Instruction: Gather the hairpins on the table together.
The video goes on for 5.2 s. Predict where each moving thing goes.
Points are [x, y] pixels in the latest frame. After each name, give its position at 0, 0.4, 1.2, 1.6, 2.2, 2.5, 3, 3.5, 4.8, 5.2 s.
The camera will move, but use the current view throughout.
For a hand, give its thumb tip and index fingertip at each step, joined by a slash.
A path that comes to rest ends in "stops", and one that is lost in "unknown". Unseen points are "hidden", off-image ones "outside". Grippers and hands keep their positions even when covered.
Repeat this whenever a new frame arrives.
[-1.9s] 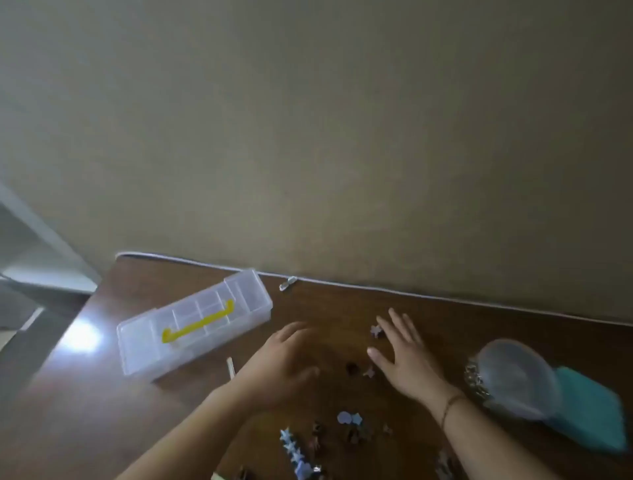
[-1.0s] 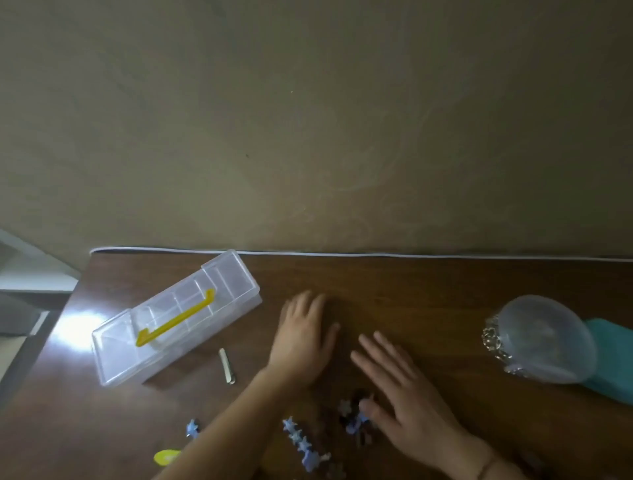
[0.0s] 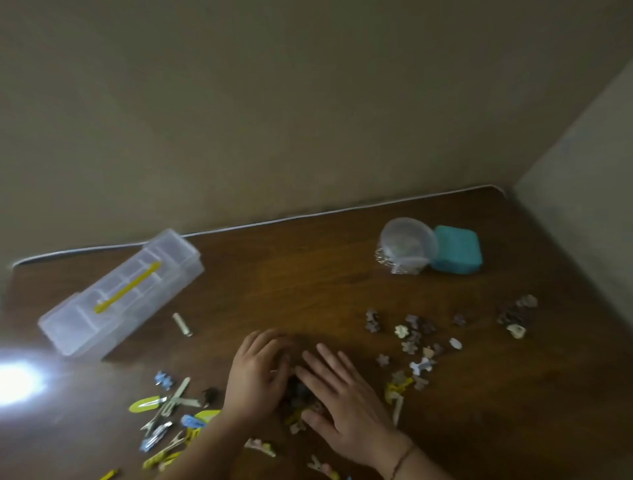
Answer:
bunch of small brown claw clips: [300, 396] [298, 382] [298, 382] [362, 371] [390, 405] [321, 391] [272, 426] [272, 426] [272, 426] [303, 409]
yellow bar hair clip: [108, 475] [108, 475] [108, 475] [108, 475] [108, 475] [108, 475] [110, 469] [112, 462] hidden hidden
yellow leaf-shaped hair clip: [146, 404] [146, 404] [146, 404] [146, 404] [146, 404] [146, 404] [146, 404] [127, 408] [180, 436] [180, 436]
hair clip with pink and yellow beads: [324, 468] [324, 468] [324, 468] [324, 468] [324, 468] [324, 468] [324, 468] [324, 468] hidden [282, 458]
blue multi-star hair clip: [247, 359] [247, 359] [247, 359] [247, 359] [247, 359] [249, 361] [251, 363] hidden [273, 364] [273, 364]
slim white hair clip: [182, 324] [182, 324] [182, 324] [182, 324] [182, 324] [182, 324] [182, 324] [213, 338] [249, 363] [249, 363]
small silver hair clip: [270, 361] [279, 386] stops
long cream hair clip: [398, 410] [398, 410] [398, 410] [398, 410] [398, 410] [375, 456] hidden hidden [385, 448] [385, 448]
left hand: [285, 355]/[294, 345] [441, 368]/[450, 333] [377, 331]/[373, 301] [377, 327]/[370, 305] [391, 412]/[399, 378] [267, 382]/[269, 352] [135, 432]/[118, 400] [194, 401]/[167, 362] [199, 413]/[200, 379] [256, 421]/[250, 361]
right hand: [301, 404]/[293, 362] [494, 359]/[490, 335] [434, 322]/[432, 296] [359, 380]/[355, 343] [411, 394]/[409, 356] [341, 396]/[338, 354] [219, 363]/[215, 324] [202, 386]/[201, 347] [219, 479]/[209, 436] [309, 463]/[346, 400]

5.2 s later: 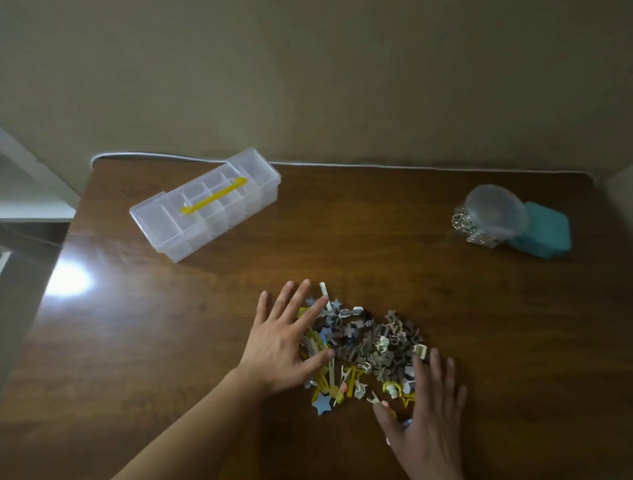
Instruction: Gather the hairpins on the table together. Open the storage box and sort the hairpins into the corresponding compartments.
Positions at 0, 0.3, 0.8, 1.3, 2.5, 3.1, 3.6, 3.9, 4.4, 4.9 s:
clear storage box with yellow handle: [207, 205] [207, 205] [207, 205] [207, 205] [212, 201] [307, 246] [372, 275] stops
bunch of small brown claw clips: [384, 346] [368, 340] [371, 344] [364, 362] [381, 378] stops
large blue star hair clip: [321, 403] [322, 408] [313, 428] stops
hair clip with pink and yellow beads: [342, 388] [343, 398] [344, 418] stops
blue snap clip: [404, 425] [392, 411] [409, 434] stops
slim white hair clip: [324, 294] [325, 291] hidden hidden [328, 342] stops
left hand: [333, 347]/[327, 293] [363, 363]/[351, 305] [357, 332]/[344, 284] [347, 351]/[340, 302] [192, 222]/[143, 164] [260, 285]/[245, 219] [339, 311]/[313, 238] [338, 313]/[308, 236] [344, 314]/[301, 238] [345, 313]/[294, 235]
right hand: [375, 397]/[412, 351] [365, 371]/[382, 320] [364, 329]/[358, 283] [367, 360]/[355, 308] [293, 242]/[291, 202] [338, 247]/[358, 232] [419, 288]/[439, 276] [419, 286]/[432, 280] [338, 301]/[349, 300] [361, 278]/[365, 273]

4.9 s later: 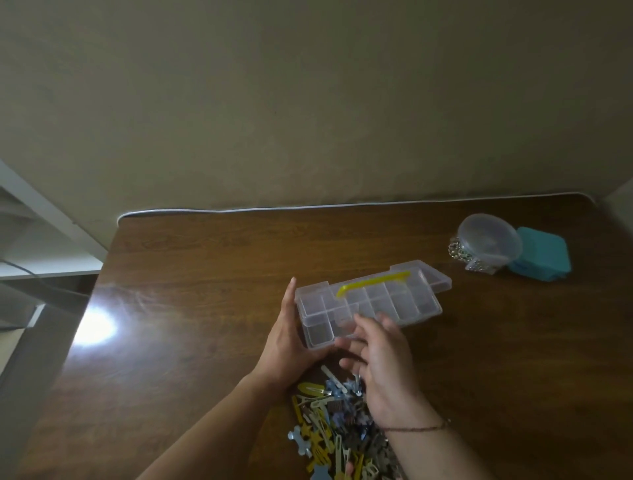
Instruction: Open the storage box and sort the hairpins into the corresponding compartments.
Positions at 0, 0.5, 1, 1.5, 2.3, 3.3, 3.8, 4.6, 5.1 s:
clear storage box with yellow handle: [371, 309] [359, 308] [344, 310] [351, 317] [370, 367] [361, 358] [360, 354] [362, 355] [367, 358]
bunch of small brown claw clips: [371, 435] [371, 435] [371, 435] [396, 393] [421, 436] [446, 374] stops
small blue star hair clip: hidden hidden hidden hidden [324, 424] [327, 426] [309, 362] [307, 377] [307, 377]
yellow bar hair clip: [297, 409] [297, 409] [297, 409] [297, 409] [297, 409] [297, 409] [297, 409] [304, 379] [309, 360]
left hand: [343, 348]/[294, 275] [335, 353]/[294, 278] [312, 354]/[271, 286] [318, 355]/[275, 299] [331, 397]/[317, 342] [327, 386]/[290, 327] [323, 382]/[288, 314] [320, 382]/[299, 315] [325, 389]/[306, 321]
right hand: [355, 313]/[361, 308] [358, 268]/[363, 244] [348, 418]/[340, 408] [317, 427]/[300, 398] [355, 437]/[335, 388] [330, 420]/[320, 420] [308, 355]/[288, 357] [317, 433]/[313, 433] [310, 379]/[306, 372]

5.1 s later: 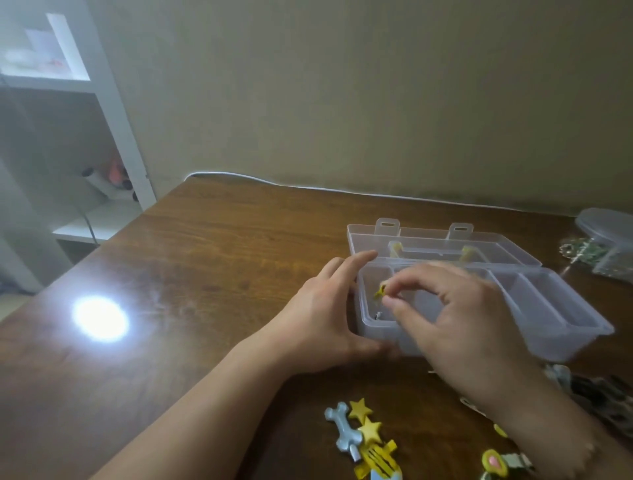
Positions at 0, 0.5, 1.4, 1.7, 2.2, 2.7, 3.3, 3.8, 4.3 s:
yellow double-star hair clip: [365, 420] [372, 434] hidden hidden hidden hidden hidden hidden hidden
light blue bone hair clip: [343, 428] [343, 428] [343, 428] [355, 443] [389, 299] [383, 311] hidden hidden hidden
large blue star hair clip: outside outside outside outside hidden hidden [388, 307] [376, 306] [376, 306]
yellow oval snap clip: [380, 461] [380, 461] [380, 461] [380, 461] [380, 461] [380, 461] [380, 461] [403, 458] hidden
yellow bar hair clip: [374, 460] [374, 460] [374, 460] [374, 460] [374, 460] [374, 460] [374, 460] [374, 460] [361, 407]
left hand: [398, 352]/[381, 246] [394, 351]/[370, 232] [384, 345]/[370, 233] [390, 350]/[372, 234] [393, 350]/[368, 230] [391, 355]/[363, 244] [400, 344]/[371, 249] stops
right hand: [387, 299]/[380, 293] [384, 443]/[331, 416] [364, 380]/[335, 369] [358, 435]/[339, 447] [385, 309]/[393, 303] outside [399, 310]/[395, 300] outside/[367, 447] [386, 412]/[358, 400]

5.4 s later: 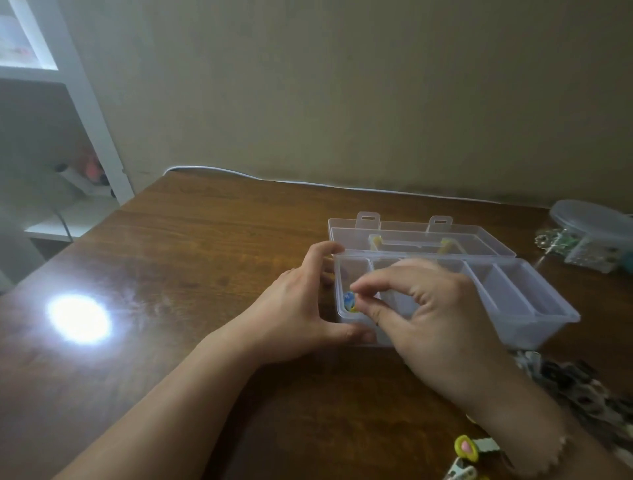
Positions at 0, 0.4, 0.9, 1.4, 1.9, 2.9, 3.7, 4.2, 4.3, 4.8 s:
yellow bar hair clip: [354, 305] [345, 294] [345, 294] [345, 294] [345, 294] [345, 294] hidden hidden hidden hidden
yellow leaf-shaped hair clip: [449, 355] [449, 355] [429, 376] [409, 391] [365, 276] [360, 302] stops
long pale green alligator clip: hidden [409, 407] [409, 407] [409, 407] [409, 407] [389, 272] hidden hidden hidden hidden
pale alligator clip with yellow ornament: hidden [457, 433] [457, 433] [457, 433] [457, 433] [457, 433] [457, 433] [449, 420] [403, 359] hidden
right hand: [354, 301]/[344, 285] [458, 334]/[450, 340] [417, 365]/[389, 341] [391, 381]/[396, 366] [366, 280]/[363, 248] [389, 281]/[394, 269] [403, 296]/[389, 286] [407, 407]/[392, 391] [406, 351]/[396, 333] [387, 300]/[366, 294]

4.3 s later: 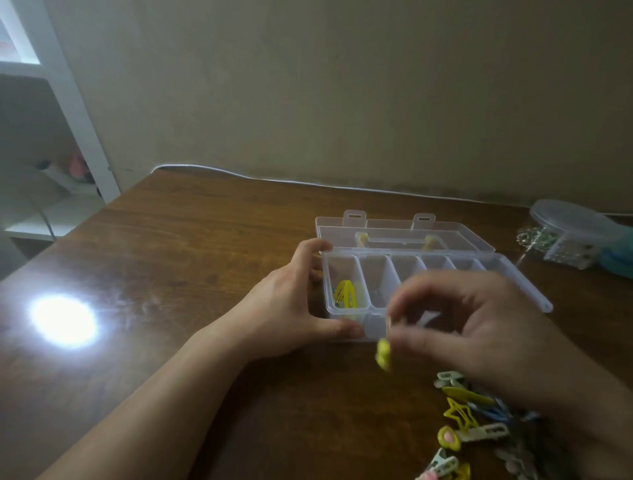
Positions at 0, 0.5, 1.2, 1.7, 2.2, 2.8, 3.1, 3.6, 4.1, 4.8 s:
yellow leaf-shaped hair clip: [467, 396] [467, 396] [453, 386] [401, 391] [401, 391] [359, 403] [364, 262] [345, 297] stops
hair clip with pink and yellow beads: [433, 470] [433, 470] [433, 470] [433, 470] [433, 470] [433, 470] [433, 470] [433, 470] [407, 459] [354, 301]
pale clip with yellow-pink flower: [471, 434] [471, 434] [471, 434] [471, 434] [433, 431] [431, 441] [430, 446] stops
yellow star outline clip: [460, 414] [460, 414] [460, 414] [460, 414] [442, 415] [440, 416] [439, 417] [439, 417] hidden hidden
right hand: [390, 343]/[381, 326] [373, 296]/[353, 290] [420, 362]/[397, 352] [423, 368]/[401, 364] [427, 431]/[403, 396] [364, 414]/[377, 399] [372, 285]/[377, 298] outside/[378, 436] [401, 460]/[389, 435] [357, 300]/[343, 301]

